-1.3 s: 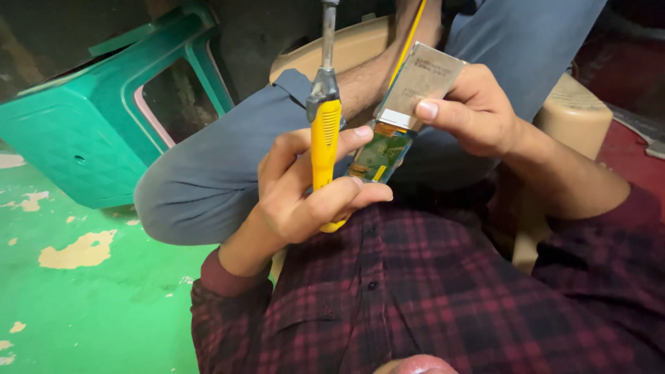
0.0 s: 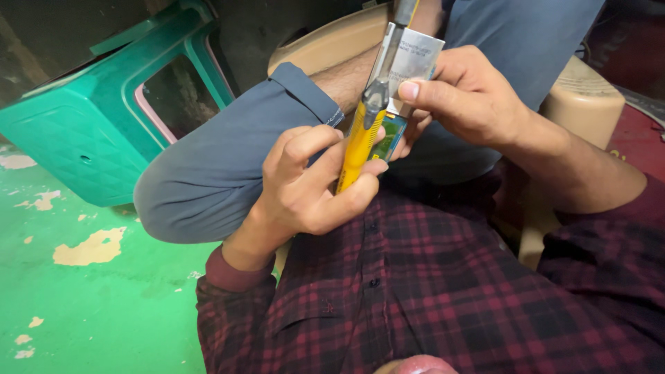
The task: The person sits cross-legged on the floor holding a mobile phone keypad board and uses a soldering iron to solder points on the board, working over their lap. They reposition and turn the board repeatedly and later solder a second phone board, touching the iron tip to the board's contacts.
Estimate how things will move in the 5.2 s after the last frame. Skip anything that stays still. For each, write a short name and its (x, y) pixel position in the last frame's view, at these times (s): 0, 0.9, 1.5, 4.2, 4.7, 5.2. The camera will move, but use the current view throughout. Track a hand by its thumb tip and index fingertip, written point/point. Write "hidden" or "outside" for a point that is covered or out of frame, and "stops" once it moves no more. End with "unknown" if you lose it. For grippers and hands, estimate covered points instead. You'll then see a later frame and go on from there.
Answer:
yellow soldering iron: (373, 104) (363, 105) (368, 108) (270, 158) (274, 166) (247, 161)
green phone board with silver display: (400, 104) (392, 103) (392, 106) outside stops
left hand: (374, 157)/(372, 174) (365, 161)/(374, 169) (365, 158)/(376, 168) (297, 268)/(282, 205) (308, 268)/(290, 213) (305, 264)/(271, 203)
right hand: (410, 88)/(386, 102) (401, 96)/(380, 112) (398, 100)/(377, 114) unknown

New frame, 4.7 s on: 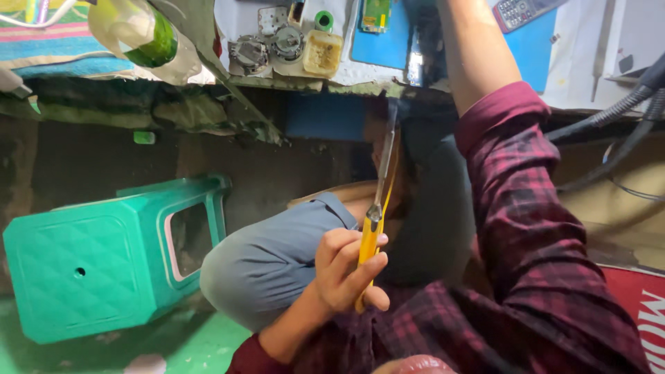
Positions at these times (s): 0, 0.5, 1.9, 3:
yellow soldering iron: (373, 220) (360, 214) (421, 158) (415, 176)
left hand: (389, 309)/(382, 254) (389, 301)/(368, 246) (431, 237)/(401, 166) (420, 214)/(408, 175)

